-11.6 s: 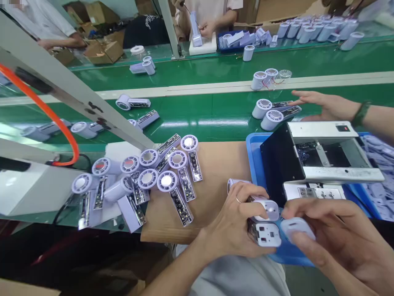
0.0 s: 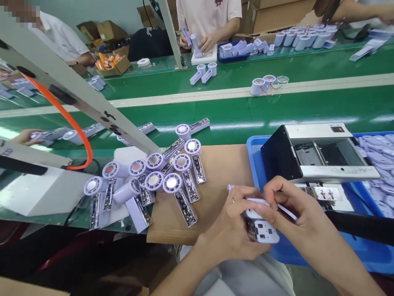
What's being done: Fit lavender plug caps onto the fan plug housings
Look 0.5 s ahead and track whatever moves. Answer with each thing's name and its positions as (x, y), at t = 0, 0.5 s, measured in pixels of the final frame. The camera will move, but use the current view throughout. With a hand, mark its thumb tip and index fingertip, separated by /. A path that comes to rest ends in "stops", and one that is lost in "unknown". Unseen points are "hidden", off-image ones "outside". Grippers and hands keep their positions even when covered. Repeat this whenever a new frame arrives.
lavender plug cap: (286, 211) (303, 204)
left hand: (272, 241)/(259, 207) (281, 231)/(267, 211)
right hand: (251, 199)/(270, 209) (301, 203)/(308, 206)

